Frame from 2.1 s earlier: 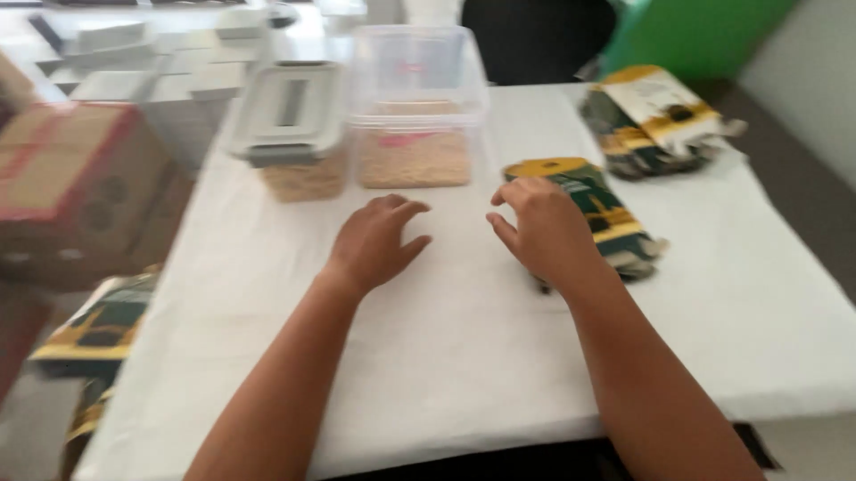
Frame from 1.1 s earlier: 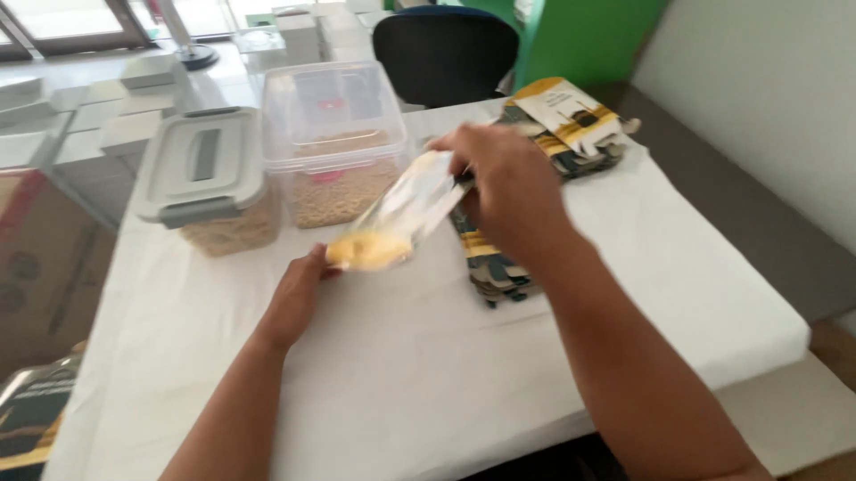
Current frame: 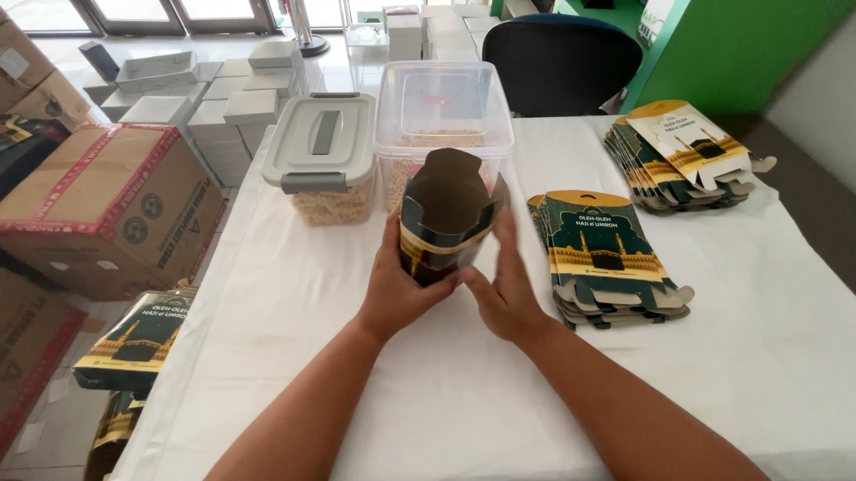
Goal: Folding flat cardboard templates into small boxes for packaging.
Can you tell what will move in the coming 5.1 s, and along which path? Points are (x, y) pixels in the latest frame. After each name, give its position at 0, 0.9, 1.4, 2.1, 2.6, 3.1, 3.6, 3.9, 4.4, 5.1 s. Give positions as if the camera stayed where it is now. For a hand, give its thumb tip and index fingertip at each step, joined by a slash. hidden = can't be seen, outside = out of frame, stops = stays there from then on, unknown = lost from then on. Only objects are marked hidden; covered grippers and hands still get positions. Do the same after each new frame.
green and gold cardboard gift box: (444, 227) (455, 241) (442, 239) (455, 243) (452, 239) (446, 239) (475, 233) (460, 239) (455, 247) (451, 245)
left hand: (469, 280)/(413, 194) (445, 266)/(446, 245) (420, 236)/(428, 196) (464, 277)/(440, 235) (453, 270)/(447, 267) (411, 246)/(378, 178) (468, 280)/(445, 227) (477, 299)/(466, 258) (467, 292)/(466, 264) (464, 282)/(450, 268)
right hand: (470, 268)/(496, 203) (467, 264)/(459, 236) (477, 265)/(489, 222) (463, 274)/(471, 250) (456, 272)/(466, 256) (453, 280)/(487, 235) (508, 229)/(494, 209) (478, 277)/(474, 252) (478, 275)/(483, 254) (474, 279)/(469, 264)

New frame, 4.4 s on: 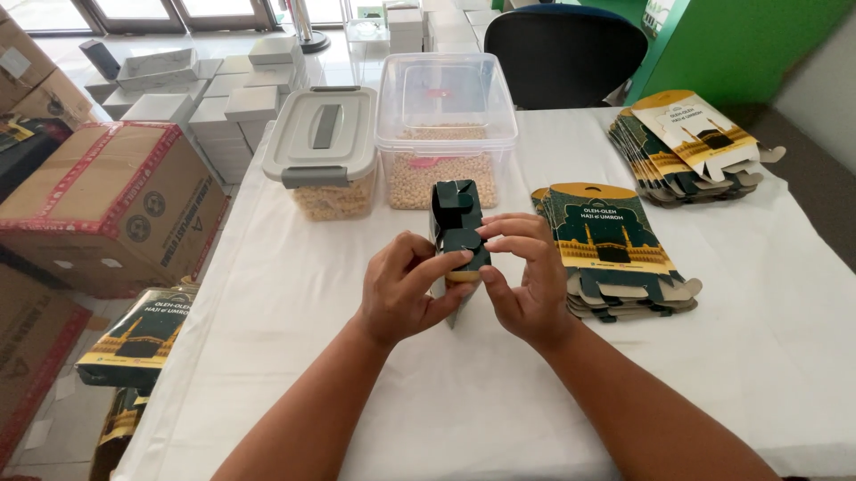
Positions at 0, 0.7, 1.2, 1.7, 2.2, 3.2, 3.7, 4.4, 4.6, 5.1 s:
green and gold cardboard gift box: (457, 238) (456, 236) (449, 226) (473, 238) (475, 239) (444, 237) (436, 226) (440, 221) (441, 219) (465, 253)
left hand: (470, 286)/(468, 257) (467, 276)/(453, 261) (444, 245)/(420, 204) (450, 252)/(454, 223) (463, 263)/(462, 234) (445, 255)/(456, 237) (447, 241)/(440, 231) (410, 220)/(386, 194) (458, 276)/(423, 192) (479, 305)/(470, 259)
right hand: (481, 268)/(486, 247) (476, 273)/(472, 257) (480, 304)/(468, 233) (472, 244)/(477, 234) (470, 243)/(475, 251) (465, 247)/(461, 235) (461, 255)/(464, 217) (446, 272)/(474, 220) (454, 280)/(468, 229) (496, 269)/(486, 207)

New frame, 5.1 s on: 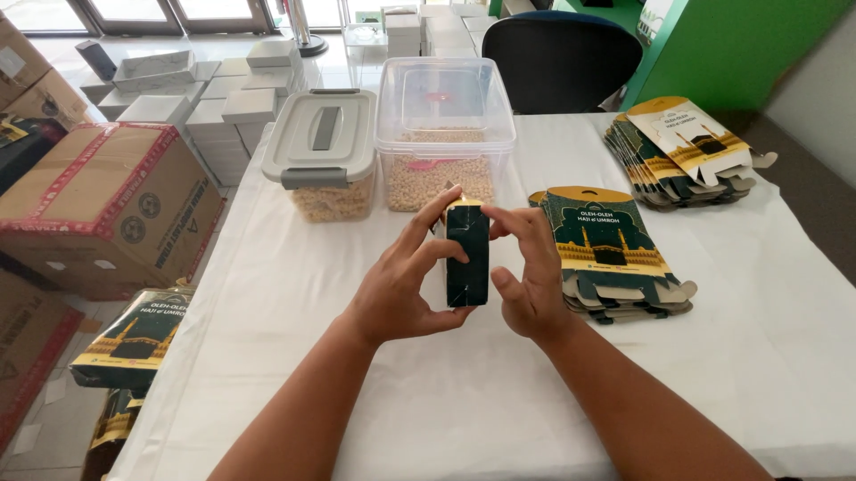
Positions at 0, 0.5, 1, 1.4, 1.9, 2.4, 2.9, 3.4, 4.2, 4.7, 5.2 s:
green and gold cardboard gift box: (465, 254) (465, 251) (464, 248) (467, 249) (452, 230) (460, 250) (463, 247) (432, 179) (437, 236) (453, 241) (448, 245)
left hand: (479, 305)/(470, 259) (476, 302)/(460, 254) (476, 298)/(452, 248) (483, 302)/(462, 245) (447, 258)/(406, 177) (467, 296)/(445, 231) (466, 289)/(447, 233) (382, 207)/(339, 163) (470, 277)/(392, 171) (450, 269)/(436, 191) (480, 284)/(416, 179)
right hand: (496, 269)/(486, 208) (464, 263)/(486, 198) (474, 253)/(488, 195) (480, 248)/(490, 198) (470, 253)/(500, 190) (464, 295)/(476, 210) (466, 275)/(484, 232) (474, 236)/(538, 175) (488, 237)/(474, 193) (499, 246)/(494, 240) (492, 250)/(490, 233)

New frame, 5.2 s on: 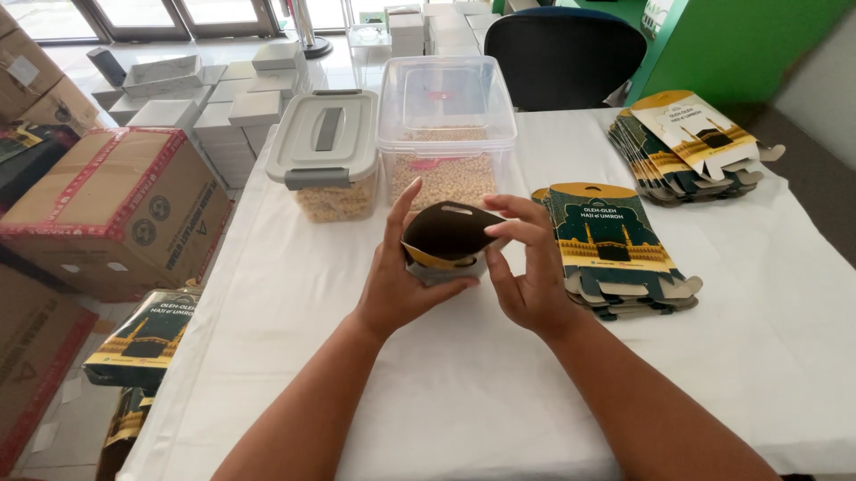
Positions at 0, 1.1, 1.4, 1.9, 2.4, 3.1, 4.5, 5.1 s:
green and gold cardboard gift box: (448, 243) (449, 248) (449, 249) (449, 248) (442, 255) (448, 250) (181, 269) (148, 326)
left hand: (481, 282)/(415, 178) (437, 240)/(428, 232) (438, 240)/(428, 230) (436, 242)/(411, 200) (443, 248)/(421, 249) (413, 226)/(426, 221) (178, 310)/(139, 282) (54, 334)/(66, 296)
right hand: (492, 247)/(489, 230) (477, 242)/(481, 209) (474, 242)/(481, 209) (471, 245)/(493, 199) (420, 280)/(435, 220) (481, 233)/(481, 200) (449, 307)/(445, 263) (450, 307)/(445, 265)

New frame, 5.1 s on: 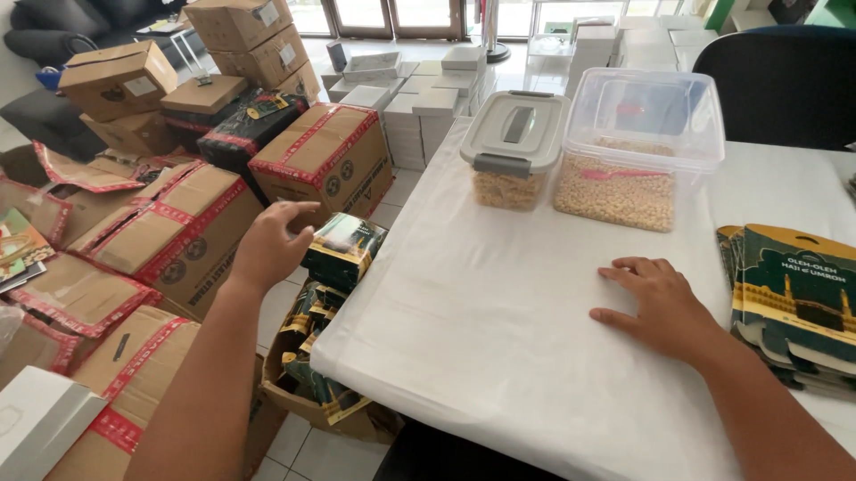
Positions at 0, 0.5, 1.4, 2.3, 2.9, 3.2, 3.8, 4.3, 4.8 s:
green and gold cardboard gift box: (807, 301) (807, 301) (813, 305) (625, 259) (634, 221) (654, 236) (650, 232) (637, 250) (636, 242)
left hand: (308, 230)/(317, 207) (556, 233)/(571, 215) (590, 274)/(602, 254) (593, 242)/(605, 220) (608, 223)/(608, 209) (670, 322)/(641, 193) (664, 296)/(620, 171) (621, 253)/(631, 237) (605, 224)/(615, 208)
right hand: (596, 312)/(600, 272) (599, 300)/(608, 266) (755, 299)/(818, 299) (664, 236)/(676, 244) (686, 238)/(683, 201) (689, 270)/(658, 211) (680, 247)/(677, 229) (653, 258)/(638, 234) (690, 262)/(674, 218)

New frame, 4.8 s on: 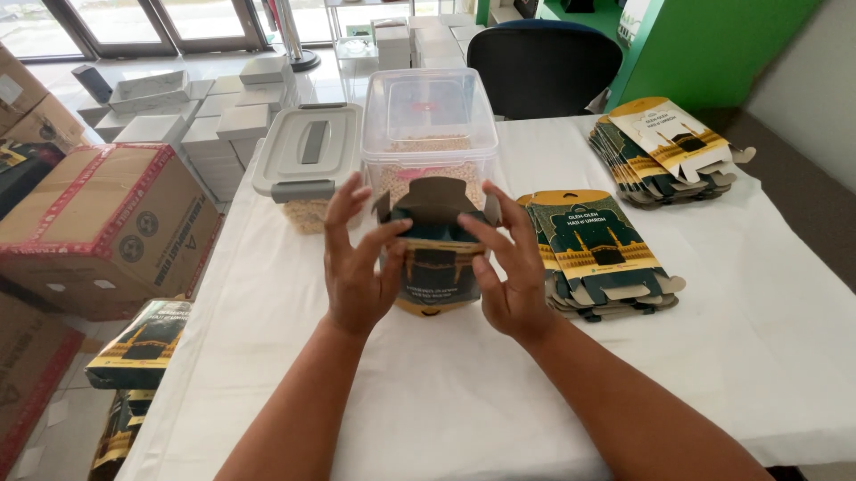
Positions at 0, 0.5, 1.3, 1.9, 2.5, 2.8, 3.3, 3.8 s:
green and gold cardboard gift box: (436, 251) (435, 240) (442, 243) (441, 243) (463, 228) (453, 239) (438, 232) (439, 230)
left hand: (401, 244)/(408, 224) (436, 279)/(444, 240) (438, 272)/(438, 260) (423, 279)/(406, 197) (456, 270)/(441, 237) (466, 290)/(452, 255) (447, 279)/(447, 267) (436, 266)/(433, 262)
right hand: (482, 259)/(458, 221) (444, 288)/(460, 241) (448, 269)/(465, 255) (431, 304)/(475, 263) (481, 235)/(469, 228) (467, 272)/(459, 257) (455, 272)/(465, 260) (444, 272)/(449, 257)

